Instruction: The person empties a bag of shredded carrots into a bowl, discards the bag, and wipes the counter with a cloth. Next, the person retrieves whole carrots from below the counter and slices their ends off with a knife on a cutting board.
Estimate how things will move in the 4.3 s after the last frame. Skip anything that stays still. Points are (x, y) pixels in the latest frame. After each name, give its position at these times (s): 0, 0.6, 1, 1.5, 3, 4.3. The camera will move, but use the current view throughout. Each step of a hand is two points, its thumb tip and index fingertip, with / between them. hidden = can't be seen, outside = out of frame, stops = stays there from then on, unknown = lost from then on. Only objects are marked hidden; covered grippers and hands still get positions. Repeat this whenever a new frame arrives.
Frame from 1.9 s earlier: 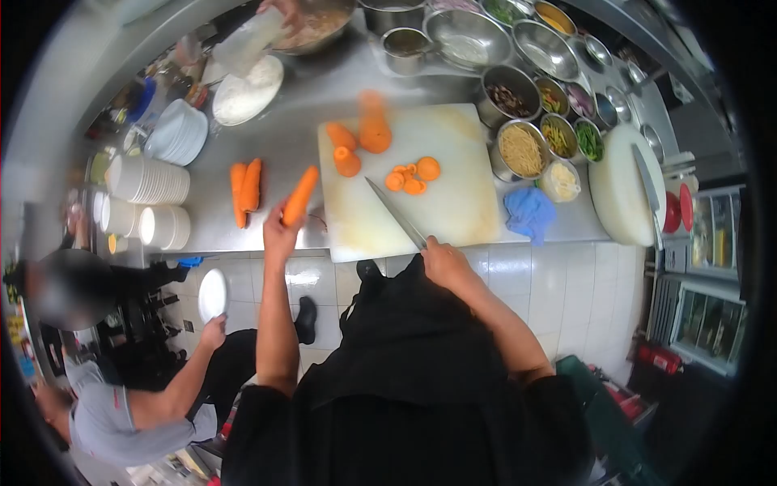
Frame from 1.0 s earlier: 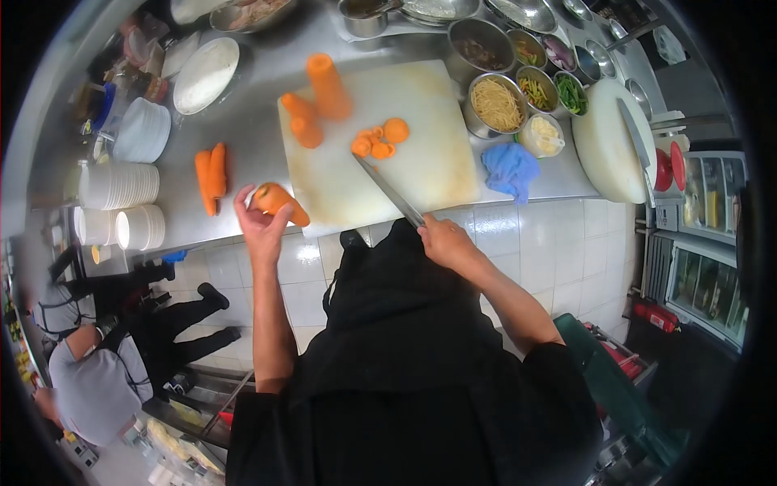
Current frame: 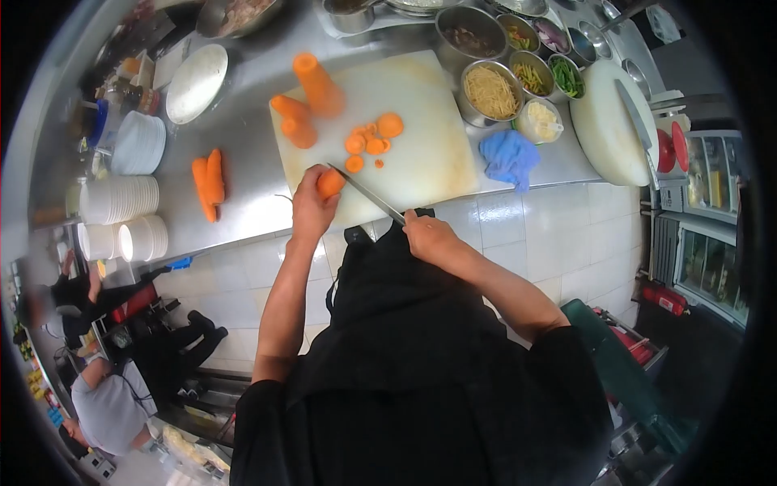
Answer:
tapered carrot: (325, 186) (266, 128) (263, 122) stops
shorter carrot: (216, 176) (216, 176) (216, 176) (218, 176) (326, 187) (274, 143)
left hand: (330, 191)/(321, 168) (263, 127)/(261, 113) (256, 126)/(243, 99) (219, 191)/(206, 189) (331, 194)/(325, 171) (275, 148)/(265, 128)
right hand: (407, 227)/(414, 223) (406, 225)/(414, 221) (405, 226)/(413, 221) (404, 226)/(412, 221) (421, 237)/(429, 236) (404, 224)/(411, 220)

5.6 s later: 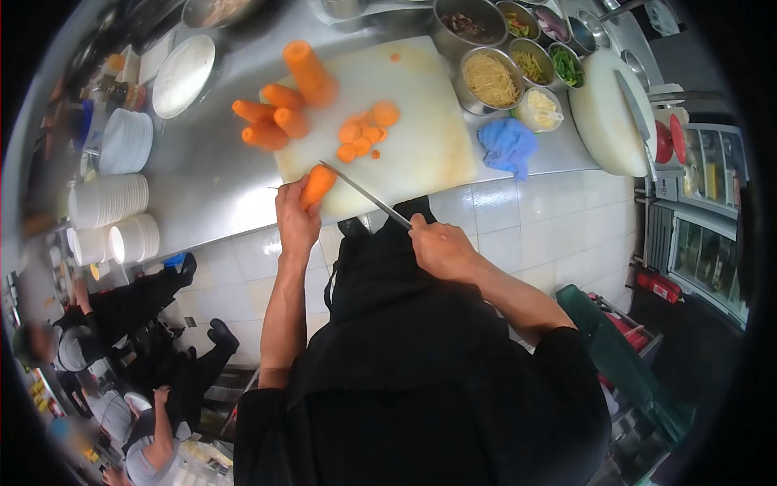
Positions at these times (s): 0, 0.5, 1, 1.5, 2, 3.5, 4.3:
kitchen knife: (369, 197) (371, 200) (363, 187) (356, 206) (378, 203) (430, 139) (406, 162)
long carrot: (314, 188) (314, 186) (272, 204) (282, 218) (293, 225) (363, 55) (363, 55)
left hand: (315, 201)/(306, 175) (313, 200)/(307, 172) (289, 210)/(253, 180) (282, 221)/(263, 224) (305, 236)/(295, 221) (255, 191)/(254, 190) (332, 151)/(340, 133)
right hand: (415, 231)/(423, 230) (415, 231)/(415, 225) (401, 219)/(408, 213) (397, 233)/(408, 230) (415, 231)/(423, 231) (481, 177)/(471, 162) (442, 198)/(442, 183)

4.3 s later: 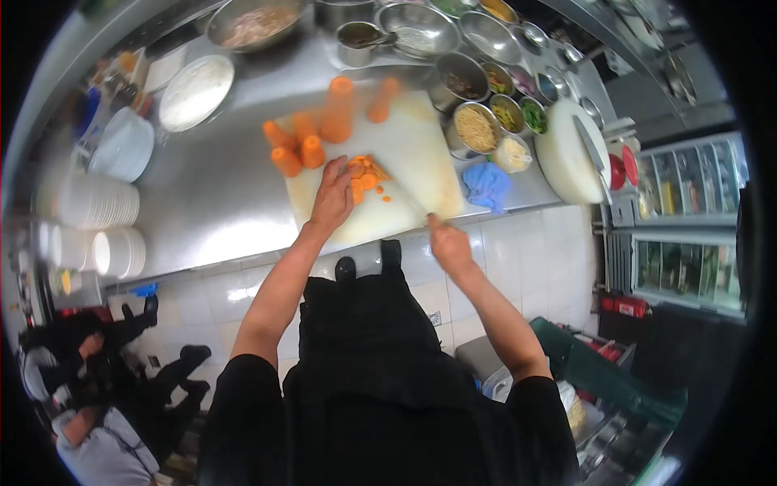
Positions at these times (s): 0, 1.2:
kitchen knife: (407, 197) (528, 352)
pile of carrot end slices: (365, 177) (550, 278)
left hand: (346, 182)/(356, 166) (571, 322)/(581, 322)
right hand: (438, 228)/(437, 215) (529, 358)/(521, 362)

